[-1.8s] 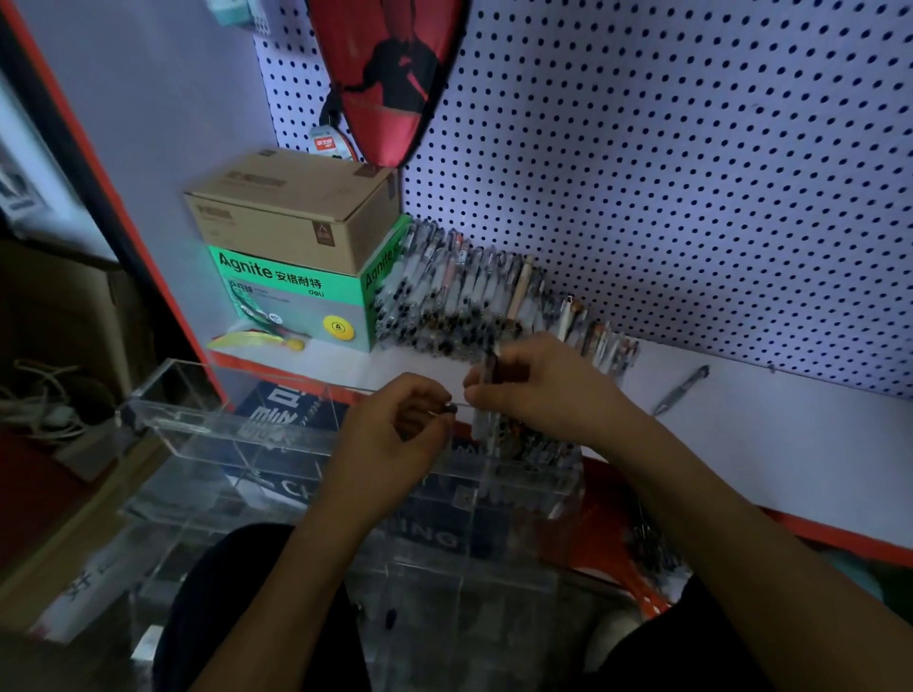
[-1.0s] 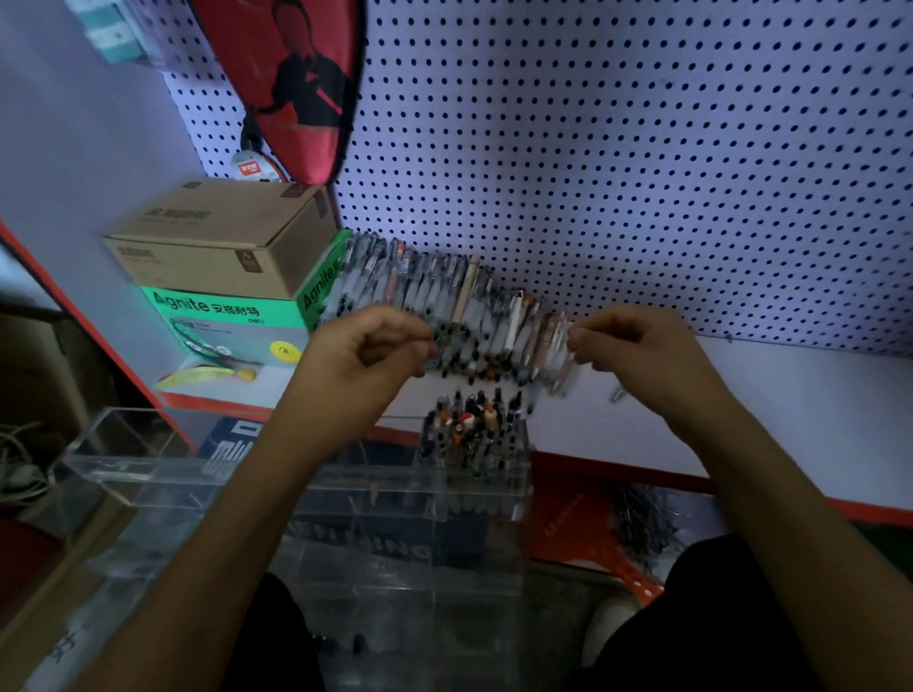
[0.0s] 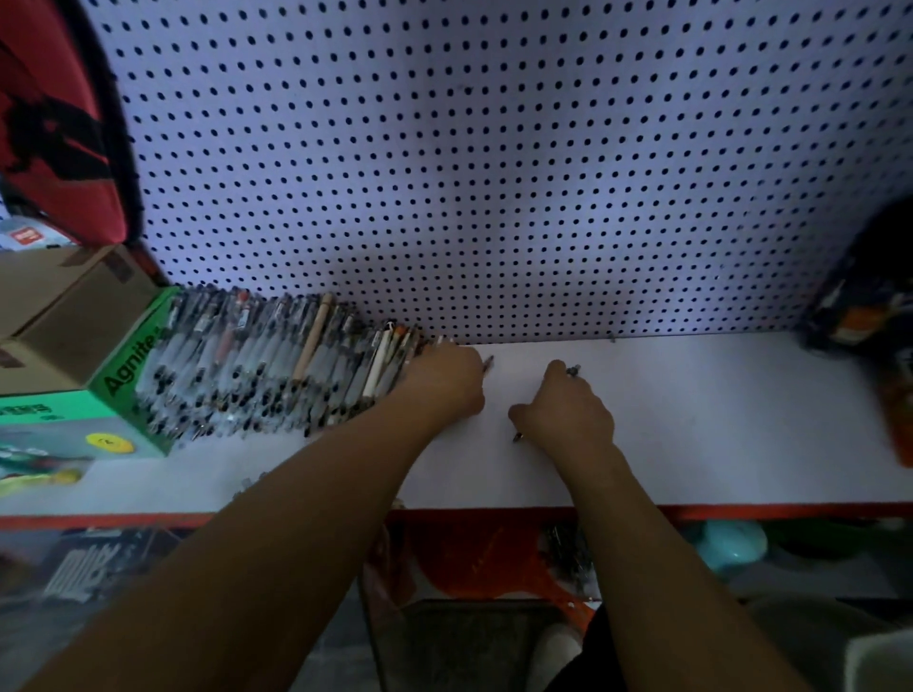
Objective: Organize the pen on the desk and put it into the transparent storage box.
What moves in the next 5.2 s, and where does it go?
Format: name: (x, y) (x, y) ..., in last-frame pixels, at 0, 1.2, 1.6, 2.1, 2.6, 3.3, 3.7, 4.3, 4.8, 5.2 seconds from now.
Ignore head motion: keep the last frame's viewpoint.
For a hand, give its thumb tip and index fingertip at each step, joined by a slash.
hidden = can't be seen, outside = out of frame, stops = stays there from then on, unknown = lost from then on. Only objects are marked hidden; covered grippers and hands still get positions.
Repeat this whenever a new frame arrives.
gray gel pen: (546, 402) (112, 466) (106, 488) (205, 545) hidden hidden hidden hidden hidden hidden
clear pen with white grip: (482, 370) (95, 475) (111, 523) (176, 575) hidden hidden hidden hidden hidden hidden
white pen: hidden hidden hidden hidden hidden hidden hidden (392, 328) (42, 465) (100, 527)
pink pen with silver tip: hidden hidden hidden hidden hidden (462, 431) (508, 415) (454, 378) (232, 421) (160, 483)
left hand: (468, 386)/(462, 381) (84, 479)/(111, 467) (133, 524)/(101, 538) (181, 557)/(162, 542) (242, 427)/(246, 421) (433, 377)/(433, 379) (457, 376)/(447, 366) (398, 308)/(394, 324) (70, 451)/(62, 464) (126, 518)/(114, 525)
right hand: (524, 412)/(545, 390) (101, 468)/(137, 458) (116, 497)/(121, 488) (201, 490)/(195, 477) (393, 380)/(383, 385) (468, 411)/(473, 406) (505, 402)/(510, 400) (452, 367)/(455, 346) (231, 399)/(226, 405) (148, 476)/(150, 443)

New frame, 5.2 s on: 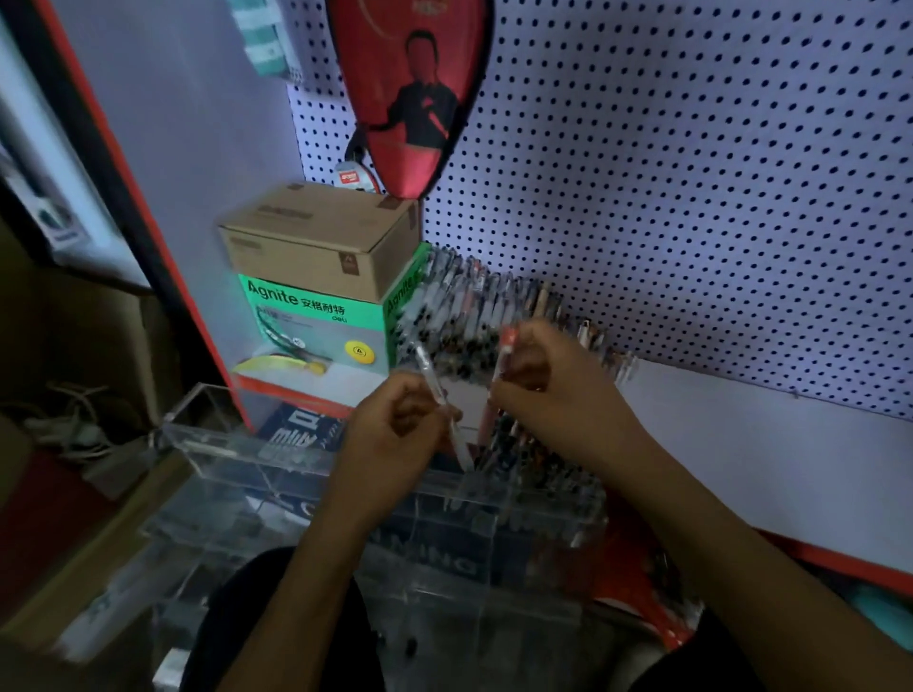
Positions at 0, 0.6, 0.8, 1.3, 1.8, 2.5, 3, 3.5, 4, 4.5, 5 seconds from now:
white pen: (444, 407) (484, 454) hidden hidden hidden hidden hidden hidden hidden hidden hidden
pink pen with orange top: hidden hidden hidden hidden hidden (651, 360) (634, 333) (518, 351) (439, 394) (461, 441) (464, 452)
white translucent pen: hidden hidden hidden hidden (658, 390) (676, 388) (701, 348) (605, 344) (499, 355) hidden hidden
left hand: (448, 407)/(443, 409) (468, 419)/(473, 413) (499, 378)/(511, 369) (596, 359)/(594, 357) (624, 377)/(606, 366) (638, 378)/(627, 369) (631, 336)/(613, 357) (514, 359)/(523, 358) (448, 421)/(441, 413) (468, 451)/(466, 439) (462, 458)/(470, 432)
right hand: (487, 380)/(496, 356) (554, 384)/(549, 375) (609, 366)/(603, 364) (626, 401)/(621, 383) (641, 406)/(640, 389) (671, 405)/(681, 396) (688, 356)/(676, 353) (593, 353)/(590, 352) (477, 377)/(497, 377) (497, 397)/(496, 389) (548, 390)/(545, 388)

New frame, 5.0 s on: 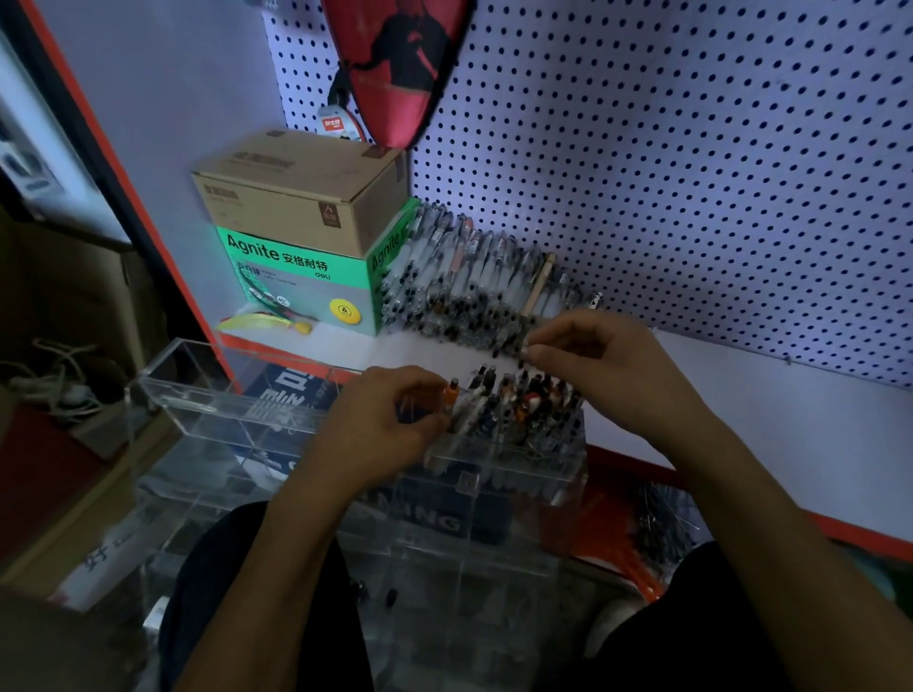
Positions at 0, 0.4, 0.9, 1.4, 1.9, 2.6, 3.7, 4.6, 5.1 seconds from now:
pink pen with orange top: (444, 410) (464, 420) hidden hidden hidden hidden hidden hidden hidden
clear pen with dark clip: hidden hidden hidden hidden (642, 349) (515, 279) (438, 403) hidden hidden
white gel pen: hidden hidden (632, 357) (669, 381) (684, 379) (612, 294) hidden hidden hidden
left hand: (442, 416)/(451, 391) (530, 326)/(547, 312) (604, 324)/(606, 325) (633, 346)/(630, 337) (650, 343)/(643, 336) (480, 246)/(488, 254) (445, 396)/(447, 382) (585, 330)/(593, 326) (616, 342)/(611, 348)
right hand: (530, 347)/(527, 345) (601, 320)/(598, 328) (627, 368)/(624, 350) (667, 375)/(678, 372) (683, 375)/(703, 377) (600, 304)/(616, 312) (475, 348)/(472, 342) (637, 349)/(625, 352) (646, 373)/(639, 367)

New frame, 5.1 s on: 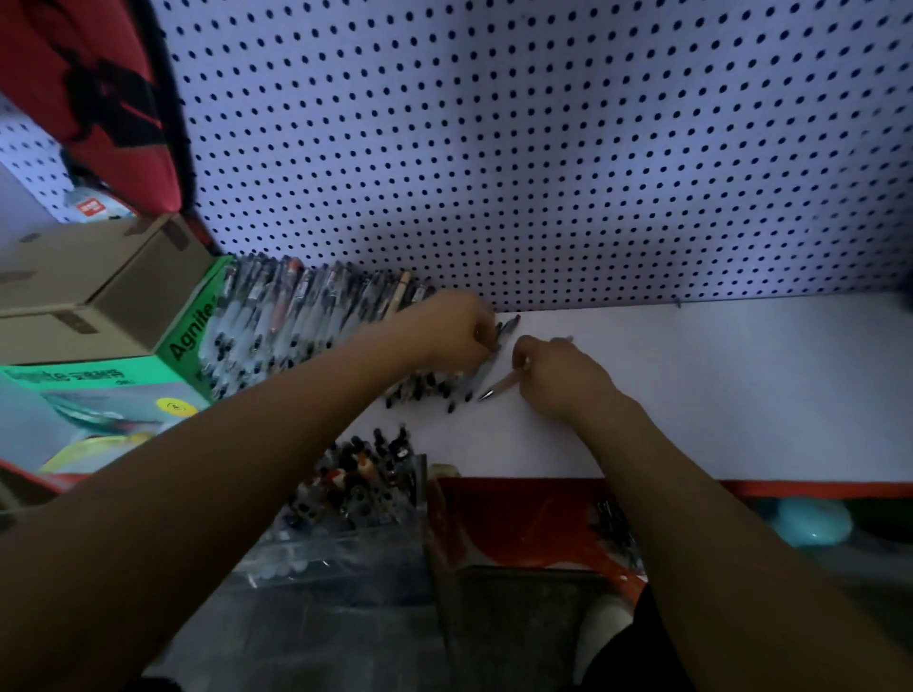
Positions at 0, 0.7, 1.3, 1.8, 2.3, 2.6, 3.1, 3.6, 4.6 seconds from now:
peach pen with orange top: (511, 378) (561, 360) (537, 343) (322, 377) (227, 457) (231, 483) (246, 503) hidden hidden
clear gel pen with black ends: hidden (524, 326) (445, 319) (160, 417) (196, 478) (215, 498) (205, 515) (220, 513) hidden
left hand: (474, 350)/(472, 357) (527, 333)/(509, 338) (450, 303)/(452, 309) (164, 407)/(146, 426) (214, 507)/(199, 509) (226, 514)/(214, 494) (213, 526)/(222, 520) (222, 523)/(221, 491) (482, 351)/(478, 357)
right hand: (525, 369)/(521, 361) (565, 350)/(557, 347) (534, 340)/(533, 333) (309, 385)/(317, 378) (220, 479)/(233, 453) (232, 450)/(224, 448) (247, 457)/(244, 453) (260, 427)/(250, 417) (520, 375)/(511, 368)

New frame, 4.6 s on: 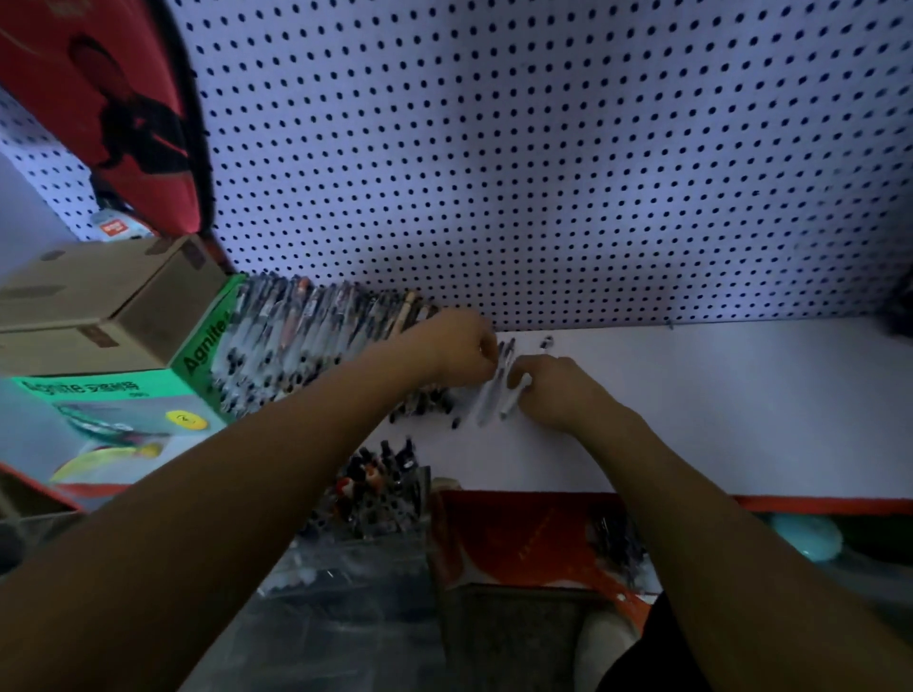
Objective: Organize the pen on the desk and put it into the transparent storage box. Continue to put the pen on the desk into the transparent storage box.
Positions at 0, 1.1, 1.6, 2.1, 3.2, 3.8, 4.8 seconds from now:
clear pen with patterned top: (492, 382) (440, 350) (120, 482) (188, 507) (228, 490) (235, 502) hidden
white pen with black spots: (524, 382) (501, 370) (283, 406) (246, 475) (250, 497) (250, 497) hidden
bunch of assorted pens: hidden hidden hidden hidden (271, 525) (271, 525) (288, 515)
left hand: (484, 369)/(480, 374) (439, 329)/(447, 325) (134, 478)/(114, 475) (212, 525)/(174, 516) (249, 511)/(239, 495) (250, 523)/(225, 434) (256, 517)/(265, 451)
right hand: (520, 392)/(511, 385) (497, 368)/(494, 373) (262, 407)/(281, 409) (237, 489)/(258, 483) (252, 453)/(249, 441) (257, 523)/(281, 431) (287, 543)/(284, 456)

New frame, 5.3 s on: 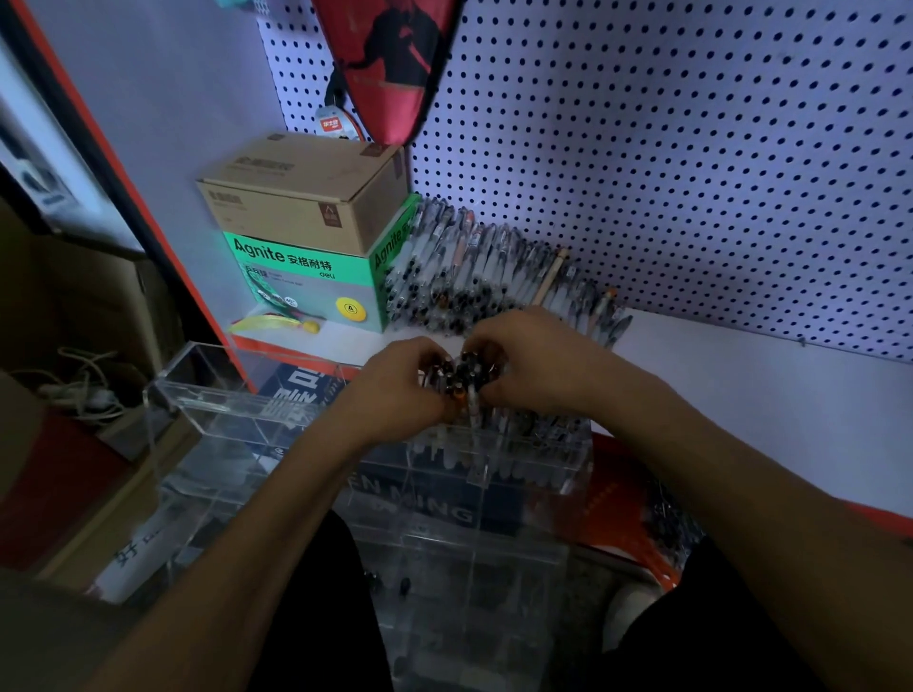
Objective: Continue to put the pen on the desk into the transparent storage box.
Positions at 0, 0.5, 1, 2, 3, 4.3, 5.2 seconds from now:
gray pen with black clicker: hidden hidden hidden (636, 342) (623, 279) (417, 391) (436, 382)
transparent pen: hidden hidden hidden hidden (672, 317) (438, 386) hidden
left hand: (456, 406)/(452, 371) (408, 379)/(424, 342) (512, 310)/(537, 294) (639, 354)/(620, 340) (640, 267)/(640, 277) (407, 374)/(411, 372) (423, 367)/(427, 354)
right hand: (473, 393)/(469, 364) (486, 388)/(480, 340) (599, 310)/(594, 295) (700, 355)/(680, 347) (705, 282)/(690, 289) (423, 365)/(428, 353) (543, 327)/(531, 318)

